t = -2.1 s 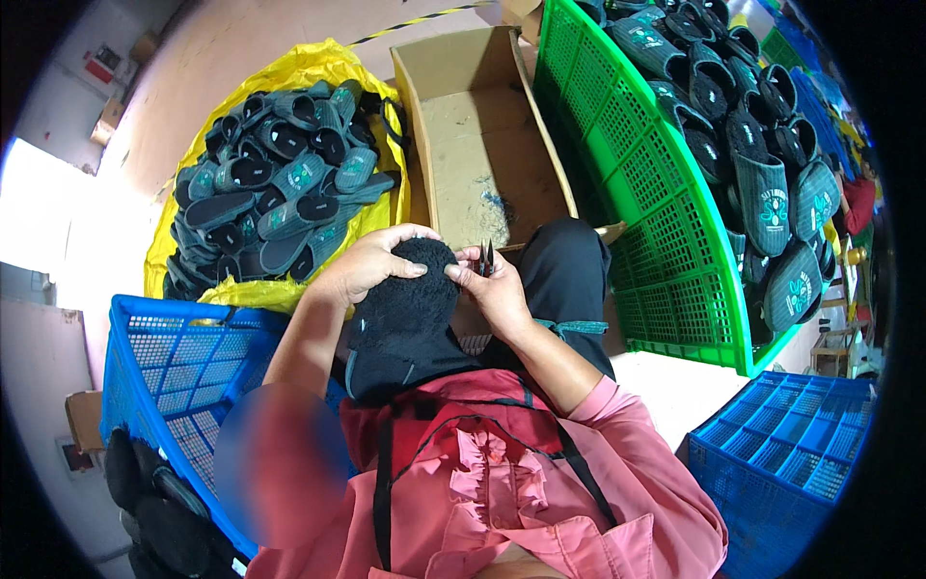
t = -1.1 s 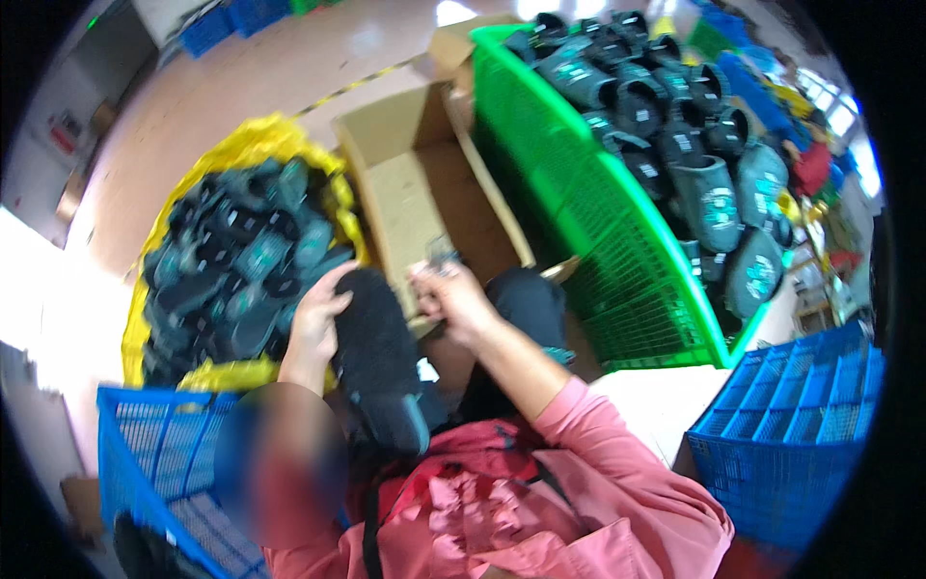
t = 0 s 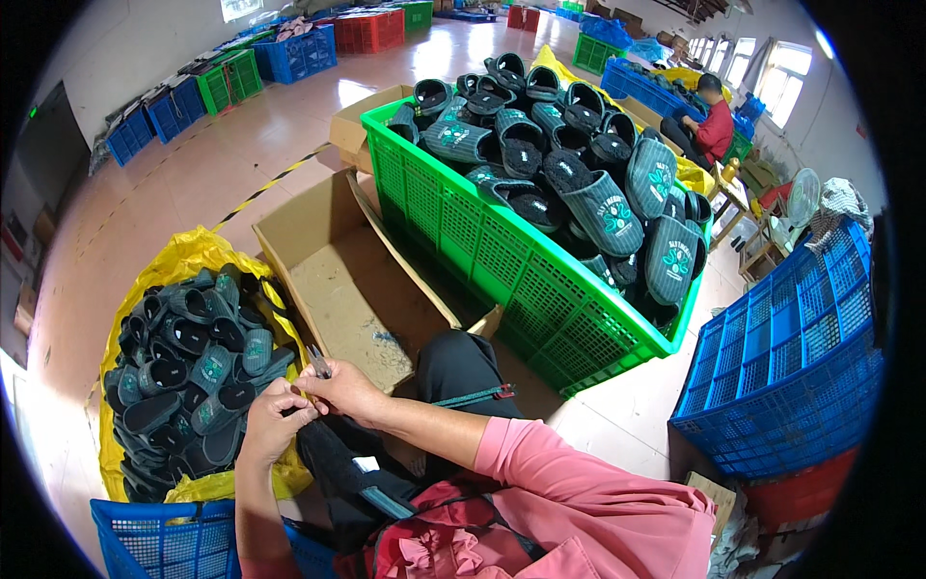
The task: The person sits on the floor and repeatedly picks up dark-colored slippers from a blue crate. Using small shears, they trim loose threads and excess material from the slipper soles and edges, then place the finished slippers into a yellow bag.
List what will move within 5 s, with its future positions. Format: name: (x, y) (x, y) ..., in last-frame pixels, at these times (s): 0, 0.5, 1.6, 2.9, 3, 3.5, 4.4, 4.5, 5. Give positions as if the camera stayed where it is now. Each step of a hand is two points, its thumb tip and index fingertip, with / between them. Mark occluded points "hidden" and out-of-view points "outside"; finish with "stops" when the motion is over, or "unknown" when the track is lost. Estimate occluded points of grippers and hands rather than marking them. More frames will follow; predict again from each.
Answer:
small metal thread shears: (318, 363) (331, 363) (332, 405) (325, 389) (325, 389) (356, 394) (405, 371) stops
dark green slipper with black fleece lining: (344, 463) (347, 463) (355, 458) (355, 454) (355, 453) (358, 452) (392, 430) (393, 431) (399, 426)
left hand: (314, 415)/(314, 409) (318, 406)/(314, 405) (319, 383)/(320, 387) (309, 362)/(313, 366) (309, 363)/(314, 366) (308, 347)/(312, 352) (347, 356)/(351, 356) (351, 360)/(354, 360) (333, 313)/(327, 287)
right hand: (295, 378)/(304, 389) (314, 373)/(316, 387) (336, 410)/(342, 407) (325, 395)/(335, 387) (325, 395)/(335, 387) (337, 411)/(344, 396) (405, 391)/(382, 377) (403, 387)/(383, 376) (405, 378)/(385, 372)

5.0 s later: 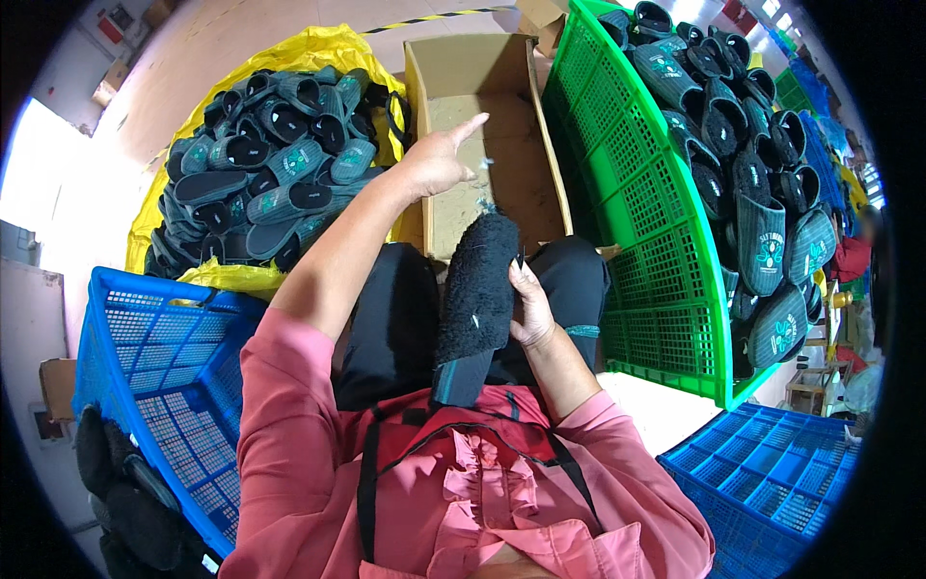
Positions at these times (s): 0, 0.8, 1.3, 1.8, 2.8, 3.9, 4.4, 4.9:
small metal thread shears: (519, 261) (522, 265) (523, 266) (511, 266) (483, 265) (484, 267) (487, 260) (505, 293)
dark green slipper with black fleece lining: (475, 307) (475, 308) (462, 297) (434, 276) (440, 306) (444, 306) (450, 304) (439, 306)
left hand: (473, 157)/(479, 128) (464, 181)/(463, 174) (460, 196)/(457, 201) (462, 238)/(453, 218) (456, 247)/(445, 249) (462, 251)/(453, 251) (464, 252)/(454, 253) (475, 179)/(477, 164)
right hand: (513, 264)/(491, 245) (512, 263)/(489, 245) (515, 258)/(499, 239) (492, 266)/(489, 243) (484, 272)/(494, 266) (486, 275)/(496, 272) (485, 283)/(493, 266) (477, 318)/(483, 296)

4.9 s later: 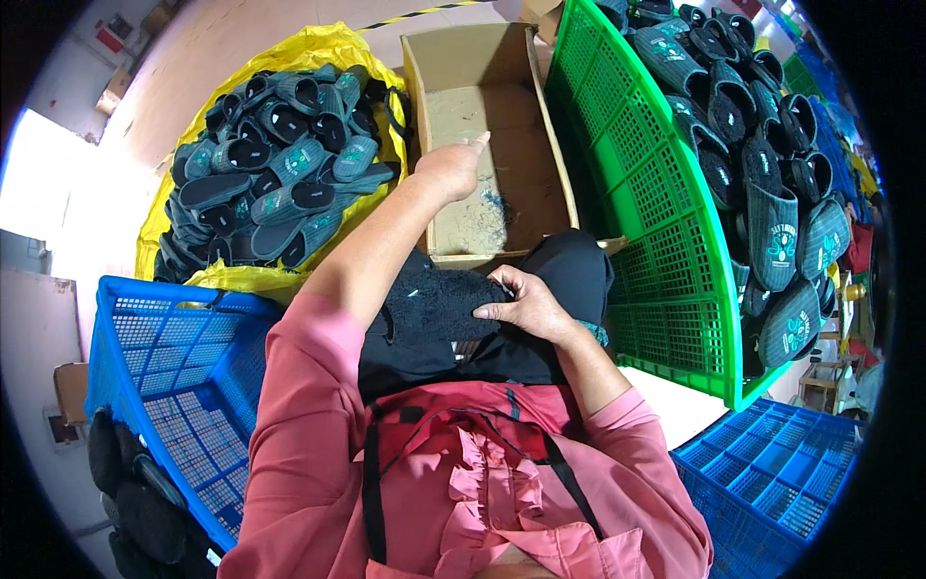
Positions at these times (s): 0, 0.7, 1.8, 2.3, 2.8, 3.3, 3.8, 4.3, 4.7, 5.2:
small metal thread shears: (505, 289) (552, 264) hidden hidden (450, 262) (451, 267) (445, 285) (438, 280) (431, 276) (423, 270)
dark green slipper with black fleece lining: (437, 304) (472, 278) (517, 270) (418, 316) (409, 296) (411, 308) (396, 294) (399, 285) (396, 283) (387, 284)
left hand: (472, 173)/(474, 158) (412, 236)/(410, 228) (489, 236)/(492, 247) (415, 283)/(416, 268) (393, 290)/(381, 289) (419, 341)/(389, 322) (365, 311)/(355, 299) (362, 294)/(355, 276) (364, 270)/(357, 261) (365, 271)/(364, 260)
right hand: (476, 315)/(482, 293) (518, 277)/(529, 264) (541, 277)/(557, 255) (426, 318)/(439, 289) (416, 279)/(415, 270) (419, 283)/(418, 268) (412, 287)/(428, 276) (400, 286)/(422, 271) (396, 285)/(420, 264) (398, 272)/(404, 266)

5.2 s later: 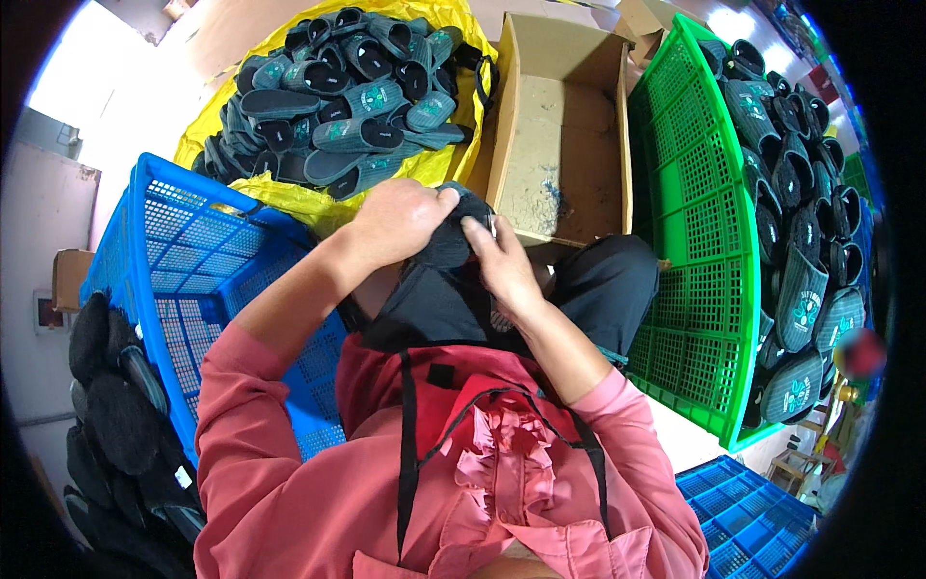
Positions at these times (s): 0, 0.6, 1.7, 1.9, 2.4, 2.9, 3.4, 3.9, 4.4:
small metal thread shears: (493, 229) (499, 227) (496, 212) (498, 204) (484, 211) (490, 254) (575, 219) (592, 226) (536, 253)
dark green slipper with black fleece lining: (456, 232) (443, 247) (451, 202) (459, 190) (452, 194) (455, 195) (490, 253) (491, 258) (410, 140)
left hand: (439, 212)/(440, 202) (451, 277)/(446, 242) (462, 225)/(462, 217) (474, 199)/(473, 197) (458, 239)/(457, 221) (489, 189)/(485, 173) (519, 271)/(530, 244) (436, 278)/(415, 244) (370, 164)/(377, 158)
right hand: (470, 222)/(474, 220) (479, 239)/(484, 228) (478, 224)/(477, 215) (479, 219)/(475, 209) (479, 225)/(479, 214) (478, 253)/(478, 245) (558, 213)/(546, 204) (584, 215)/(564, 213) (558, 235)/(540, 241)

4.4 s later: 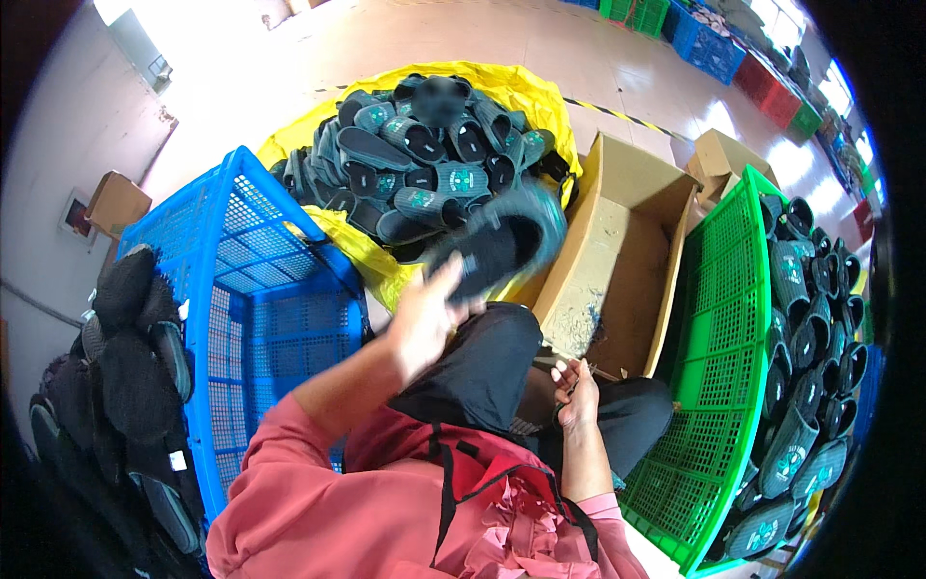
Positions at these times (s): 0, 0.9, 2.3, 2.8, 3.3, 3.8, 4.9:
small metal thread shears: (564, 371) (583, 374) (574, 371) (598, 392) (577, 393) (580, 393) (559, 411)
second dark green slipper with black fleece lining: (124, 289) (124, 289) (487, 350) (540, 368) (531, 371) (506, 373) (538, 314)
left hand: (455, 260)/(460, 254) (282, 314)/(250, 269) (510, 339)/(556, 249) (540, 385)/(547, 344) (549, 387)/(555, 360) (554, 329)/(546, 327) (516, 340)/(511, 337)
right hand: (588, 360)/(571, 361) (585, 346)/(577, 348) (540, 377)/(548, 344) (571, 390)/(591, 358) (547, 392)/(559, 365) (548, 393)/(559, 370) (570, 373)/(554, 377)

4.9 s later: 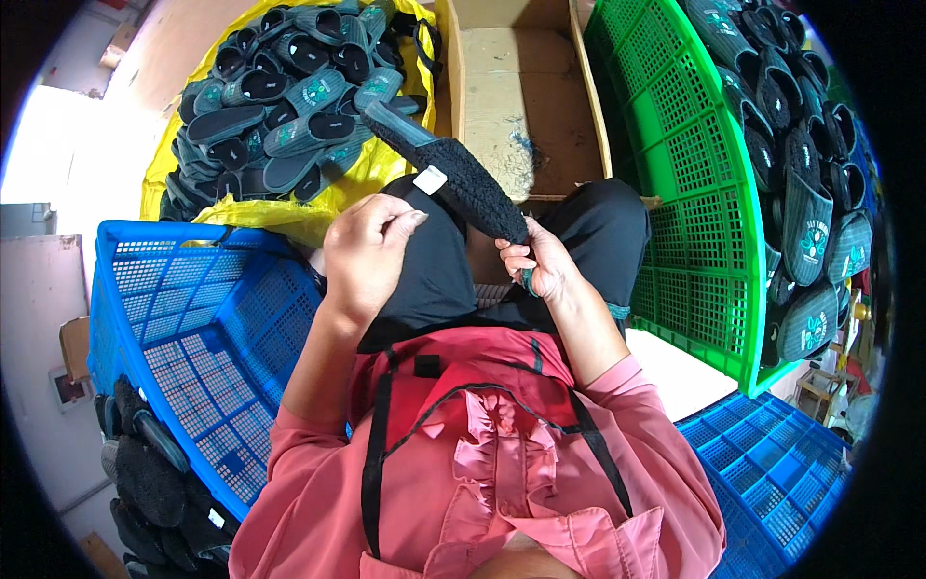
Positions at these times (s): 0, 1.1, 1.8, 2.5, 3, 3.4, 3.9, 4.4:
small metal thread shears: (524, 261) (507, 227) (520, 226) (506, 216) hidden hidden hidden (485, 179)
second dark green slipper with black fleece lining: (449, 171) (429, 230) (433, 227) (424, 223) (505, 183) (519, 216) (444, 237) (434, 220)
left hand: (412, 215)/(405, 215) (468, 230)/(471, 201) (474, 201)/(469, 194) (477, 218)/(478, 188) (487, 208)/(474, 176) (497, 187)/(501, 190) (428, 201)/(418, 197) (425, 228)/(415, 215)
right hand: (515, 216)/(499, 228) (500, 222)/(486, 231) (488, 236)/(488, 219) (516, 192)/(495, 206) (560, 197)/(578, 170) (535, 233)/(555, 200) (445, 233)/(462, 202) (448, 191)/(448, 184)

